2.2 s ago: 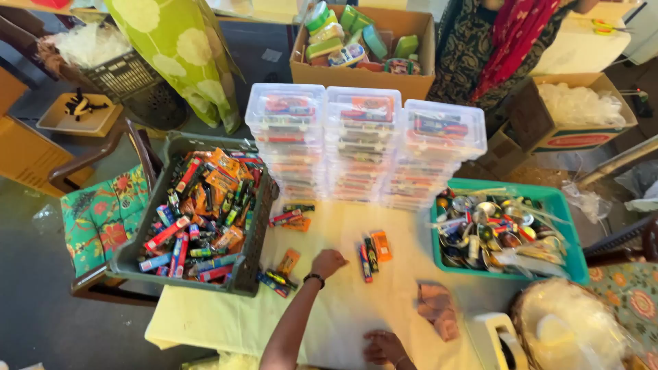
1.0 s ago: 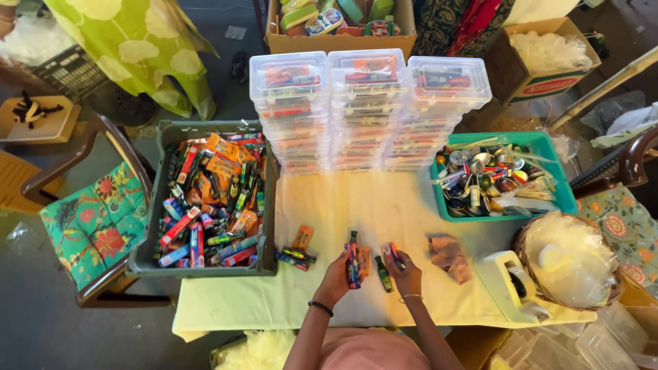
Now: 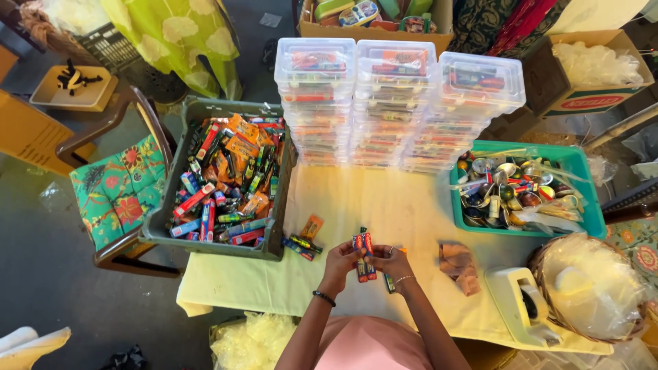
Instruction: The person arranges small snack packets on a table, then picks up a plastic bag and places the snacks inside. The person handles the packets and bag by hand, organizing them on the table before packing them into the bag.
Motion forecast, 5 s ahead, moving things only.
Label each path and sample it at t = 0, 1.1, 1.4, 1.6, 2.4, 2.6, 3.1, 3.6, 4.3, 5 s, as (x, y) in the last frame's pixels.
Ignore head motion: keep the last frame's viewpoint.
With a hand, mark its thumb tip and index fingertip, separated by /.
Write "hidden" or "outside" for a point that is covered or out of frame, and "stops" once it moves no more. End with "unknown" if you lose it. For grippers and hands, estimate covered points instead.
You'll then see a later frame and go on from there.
brown cloth rag: (459, 267) (459, 267) (459, 267) (459, 267) (459, 267) (459, 267) (459, 267) (459, 267) (459, 267) (379, 242)
red and blue toothpaste box: (369, 256) (324, 190) (327, 189) (327, 190) (350, 229) (350, 238) (331, 265) (313, 231) (349, 255) (356, 226)
red and blue toothpaste box: (360, 258) (315, 180) (318, 177) (318, 178) (341, 213) (342, 224) (318, 253) (304, 224) (346, 244) (338, 194)
red and blue toothpaste box: (298, 250) (298, 250) (298, 250) (298, 250) (298, 250) (298, 250) (298, 250) (298, 250) (338, 238) (308, 196)
small dark green bottle: (363, 232) hidden hidden hidden hidden (357, 239) (357, 239) (346, 232) (299, 188) (299, 188)
small dark green bottle: (390, 282) hidden hidden hidden hidden hidden (369, 266) (352, 258) (329, 168) (329, 168)
orange sachet: hidden hidden hidden hidden (364, 251) (364, 251) (364, 251) (349, 241) (322, 179) (322, 179)
orange sachet: (401, 251) (401, 251) (401, 251) (401, 251) (401, 251) (401, 251) (375, 242) (361, 229) (332, 182) (332, 182)
left hand: (362, 248)/(362, 241) (320, 199)/(311, 191) (321, 201)/(314, 193) (322, 202)/(316, 196) (349, 235)/(350, 229) (349, 246)/(350, 242) (331, 268)/(327, 261) (314, 228)/(305, 232) (347, 255)/(348, 255) (353, 221)/(363, 220)
right hand: (367, 257)/(368, 247) (318, 184)/(322, 182) (321, 185)/(329, 182) (322, 187)/(331, 185) (352, 230)/(352, 226) (374, 240)/(369, 242) (367, 263)/(385, 241) (355, 254)/(367, 245) (371, 249)/(375, 244) (386, 245)/(388, 234)

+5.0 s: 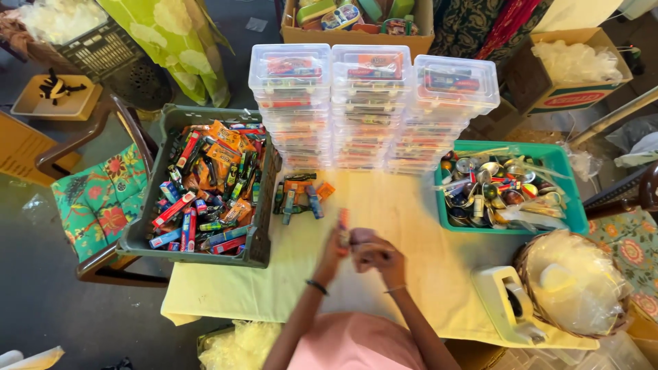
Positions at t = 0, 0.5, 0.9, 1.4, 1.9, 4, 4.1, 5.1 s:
brown cloth rag: (364, 247) (352, 229) (359, 238) (370, 217) (367, 244) (392, 231) stops
red and blue toothpaste box: (342, 230) (347, 237) (350, 266) (359, 250) (372, 216) (401, 246) (401, 249) (362, 232)
left hand: (338, 227)/(348, 224) (341, 234)/(344, 228) (347, 247)/(353, 254) (350, 243)/(356, 257) (366, 239)/(372, 233) unknown
right hand: (372, 249)/(373, 238) (354, 211)/(364, 198) (345, 258)/(340, 242) (368, 219)/(365, 229) (364, 223)/(377, 201) (407, 228)/(394, 234) (408, 227)/(394, 231) (390, 240)/(389, 222)

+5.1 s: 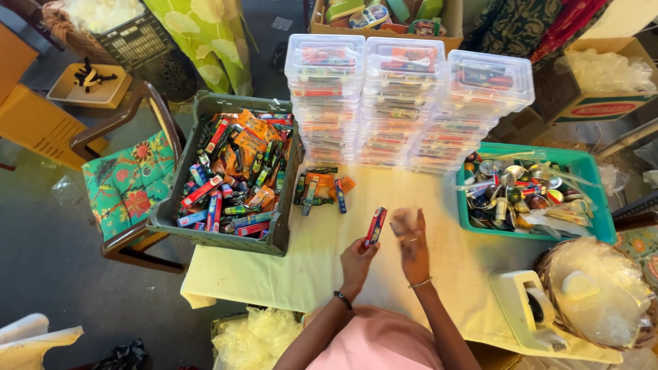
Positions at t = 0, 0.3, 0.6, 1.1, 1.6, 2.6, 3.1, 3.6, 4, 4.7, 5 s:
brown cloth rag: (403, 226) (395, 241) (392, 251) (403, 245) (401, 244) (376, 229) (364, 221) (382, 234) (367, 282) (439, 263) (405, 254)
red and blue toothpaste box: (375, 227) (386, 257) (382, 265) (402, 253) (359, 248) (350, 225) (377, 263) (368, 254) (356, 245) (437, 233) (437, 233)
red and blue toothpaste box: (309, 196) (309, 196) (309, 196) (309, 196) (309, 196) (309, 196) (309, 196) (309, 196) (309, 196) (299, 191) (345, 210)
left hand: (378, 248)/(373, 243) (386, 268)/(379, 266) (386, 270)/(381, 263) (396, 271)/(404, 262) (349, 230)/(362, 227) (340, 201)/(341, 207) (362, 223)/(375, 224) (359, 229)/(370, 238) (343, 235)/(347, 240) (308, 211)/(304, 199) (338, 225)/(321, 204)
right hand: (403, 236)/(403, 218) (390, 241)/(381, 238) (386, 246)/(386, 256) (404, 230)/(404, 244) (410, 232)/(395, 235) (366, 258)/(358, 248) (371, 212)/(365, 206) (386, 218)/(379, 213) (363, 256)/(357, 250) (451, 234)/(450, 230) (408, 237)/(408, 226)

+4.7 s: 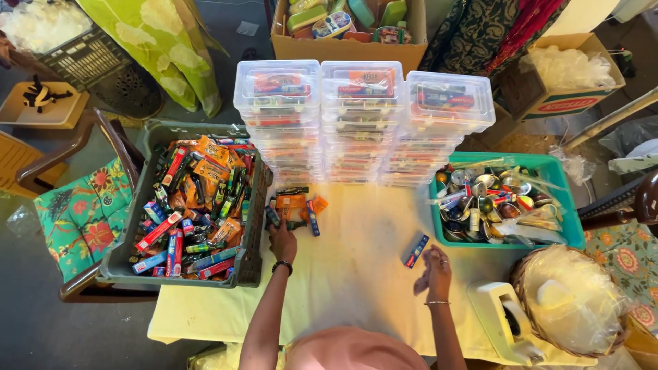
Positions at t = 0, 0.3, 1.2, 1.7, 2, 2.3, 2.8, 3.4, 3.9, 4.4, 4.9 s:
brown cloth rag: (423, 280) (387, 275) hidden hidden hidden hidden (348, 265) (360, 256) (366, 285) (371, 314) (402, 297)
red and blue toothpaste box: (273, 217) (319, 239) (325, 312) (331, 323) (335, 330) (334, 324) (333, 314) (344, 312) (340, 317) (337, 323) (409, 278)
left hand: (288, 231)/(283, 218) (317, 246)/(299, 225) (323, 294)/(334, 289) (348, 300)/(363, 300) (337, 285)/(347, 289) (338, 276)/(351, 274) (347, 275)/(351, 282) (356, 271)/(361, 280) (357, 276)/(365, 277) (356, 274)/(360, 288) (332, 225)/(322, 219)
right hand: (433, 250)/(432, 244) (389, 257)/(389, 244) (332, 309)/(333, 287) (332, 296)/(327, 280) (337, 274)/(333, 260) (326, 289)/(319, 273) (346, 264)/(347, 250) (361, 251)/(356, 240) (342, 282)/(335, 280) (376, 281)/(371, 297) (421, 286)/(404, 281)

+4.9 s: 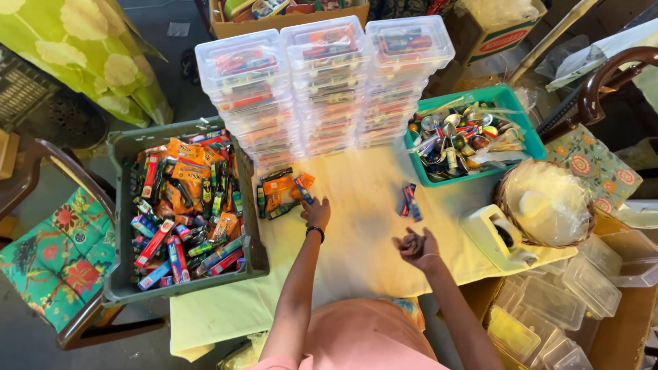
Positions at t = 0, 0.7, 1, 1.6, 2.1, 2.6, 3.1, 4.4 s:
brown cloth rag: (410, 246) hidden hidden (365, 290) hidden hidden hidden (375, 245)
red and blue toothpaste box: (303, 191) (376, 234) (359, 270) (352, 268) (351, 266) (346, 266) (345, 263) (437, 205)
small dark green bottle: (284, 209) (284, 209) (284, 209) (284, 209) (284, 209) (284, 209) (284, 209) (332, 246)
left hand: (327, 198)/(316, 196) (364, 258)/(366, 256) (359, 276)/(360, 265) (344, 262)/(342, 247) (352, 266)/(351, 255) (351, 269)/(352, 258) (349, 266)/(348, 255) (344, 245)/(339, 243)
right hand: (424, 230)/(408, 231) (357, 252)/(350, 246) (359, 246)/(363, 249) (346, 278)/(350, 275) (357, 274)/(360, 264) (352, 269)/(351, 253) (349, 267)/(346, 249) (380, 226)/(369, 222)

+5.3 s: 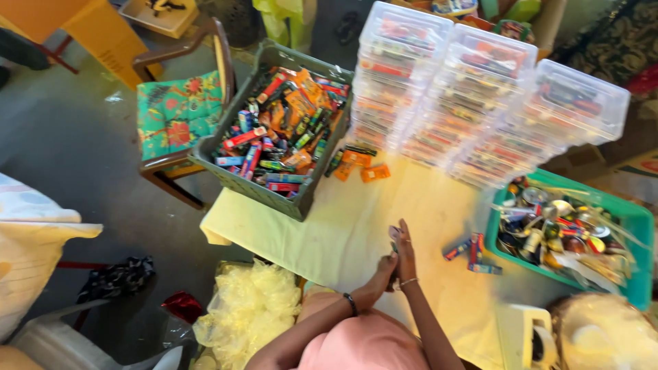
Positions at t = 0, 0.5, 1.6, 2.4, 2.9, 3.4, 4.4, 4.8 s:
brown cloth rag: (394, 275) (381, 241) (405, 262) (422, 291) (431, 306) (451, 298) (434, 283) (435, 280)
small dark green bottle: (361, 150) (361, 150) (361, 150) (361, 150) (361, 150) (366, 144) (363, 145) (386, 152)
small dark green bottle: (395, 250) (381, 242) (399, 247) (416, 266) (444, 297) (471, 284) (460, 271) (460, 271)
left hand: (395, 251)/(397, 267) (369, 228)/(384, 232) (394, 228)/(404, 239) (398, 262)/(405, 272) (373, 225)/(374, 210) (353, 171)/(362, 155) (364, 177)/(369, 162) (370, 181)/(381, 163)
right hand: (403, 234)/(402, 221) (380, 246)/(388, 229) (416, 244)/(426, 230) (418, 261)/(413, 263) (459, 305)/(445, 289) (483, 302)/(473, 278) (459, 276)/(439, 256) (458, 273)/(437, 254)

